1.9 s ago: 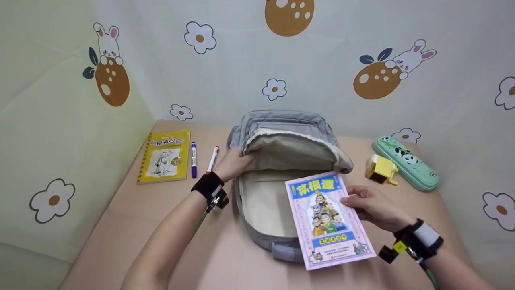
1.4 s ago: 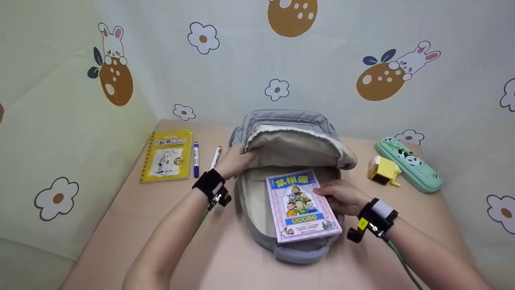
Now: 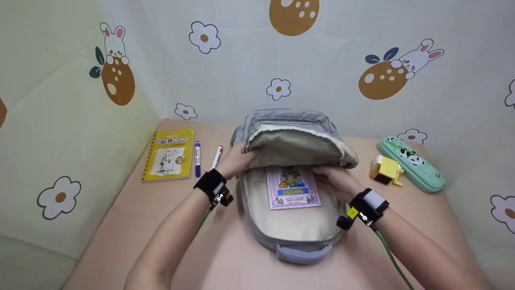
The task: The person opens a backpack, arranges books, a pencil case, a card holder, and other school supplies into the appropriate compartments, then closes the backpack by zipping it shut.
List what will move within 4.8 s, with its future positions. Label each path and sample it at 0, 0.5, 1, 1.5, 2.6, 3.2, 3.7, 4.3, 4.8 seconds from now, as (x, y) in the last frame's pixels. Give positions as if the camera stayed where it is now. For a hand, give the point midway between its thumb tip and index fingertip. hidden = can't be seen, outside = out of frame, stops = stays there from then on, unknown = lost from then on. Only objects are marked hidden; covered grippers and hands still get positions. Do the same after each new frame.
yellow diary book: (169, 155) (169, 155) (169, 155) (169, 155) (169, 155) (170, 153) (170, 153) (173, 145) (212, 136)
left hand: (252, 156) (252, 156) (253, 158) (253, 159) (173, 164) (162, 165) (156, 168) (151, 154) (186, 144)
right hand: (311, 172) (351, 176) (332, 155) (331, 159) stops

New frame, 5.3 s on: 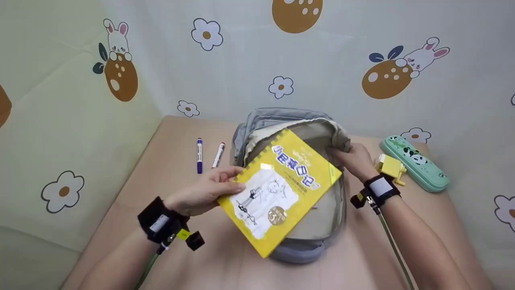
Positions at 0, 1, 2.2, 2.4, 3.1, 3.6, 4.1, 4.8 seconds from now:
yellow diary book: (279, 191) (285, 206) (292, 176) (293, 175) (290, 185) stops
left hand: (245, 185) (263, 204) (271, 183) (272, 183) (252, 180) (244, 162) (249, 164) (250, 179)
right hand: (330, 157) (330, 155) (330, 154) (331, 155) (331, 157) (332, 158) (332, 160) (341, 179)

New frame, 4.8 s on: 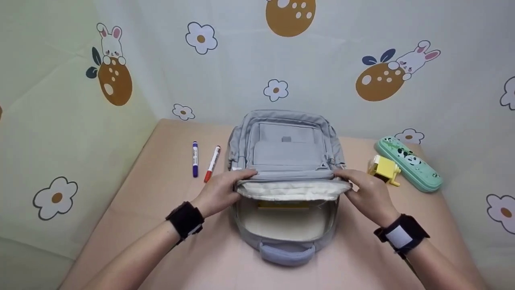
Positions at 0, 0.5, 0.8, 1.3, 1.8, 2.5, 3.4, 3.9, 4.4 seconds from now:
left hand: (246, 183) (246, 201) (245, 205) (245, 209) (243, 212) (249, 216) (226, 174) stops
right hand: (336, 181) (334, 197) (334, 205) (331, 210) (330, 215) (323, 219) (268, 182) (241, 170) (237, 174)

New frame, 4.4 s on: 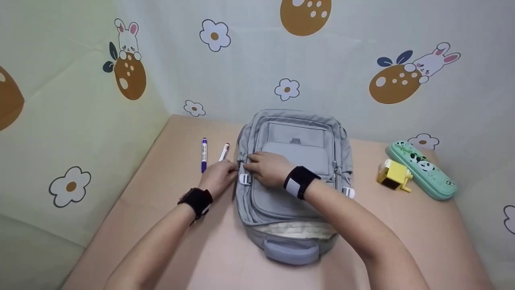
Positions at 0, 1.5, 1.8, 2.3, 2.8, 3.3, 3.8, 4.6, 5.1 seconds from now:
left hand: (234, 175) (233, 185) (232, 185) (232, 187) (230, 201) (230, 202) (229, 202) (232, 219) (233, 219)
right hand: (245, 172) (247, 177) (258, 201) (257, 206) (259, 205) (272, 228) (278, 239) (281, 236) (291, 234)

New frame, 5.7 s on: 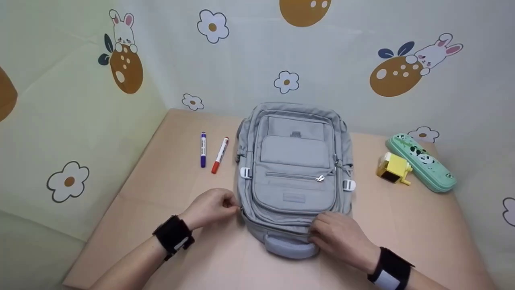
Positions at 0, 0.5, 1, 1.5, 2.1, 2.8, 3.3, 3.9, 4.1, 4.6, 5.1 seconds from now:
left hand: (233, 213) (238, 222) (257, 234) (254, 234) (254, 234) (256, 236) (286, 242) (263, 230) (260, 228) stops
right hand: (307, 238) (307, 236) (307, 236) (318, 226) (324, 222) (322, 231) (322, 231) (322, 230) (323, 231) (305, 239) (293, 241)

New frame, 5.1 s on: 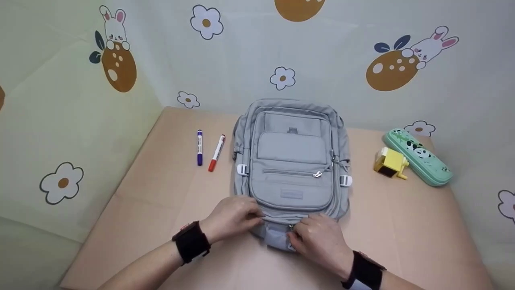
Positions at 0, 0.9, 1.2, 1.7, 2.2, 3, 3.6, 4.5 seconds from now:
left hand: (259, 222) (258, 224) (269, 226) (302, 231) (302, 230) (302, 234) (305, 230) (319, 215)
right hand: (292, 238) (322, 237) (322, 236) (320, 235) (321, 234) (349, 217) (341, 217) (338, 210)

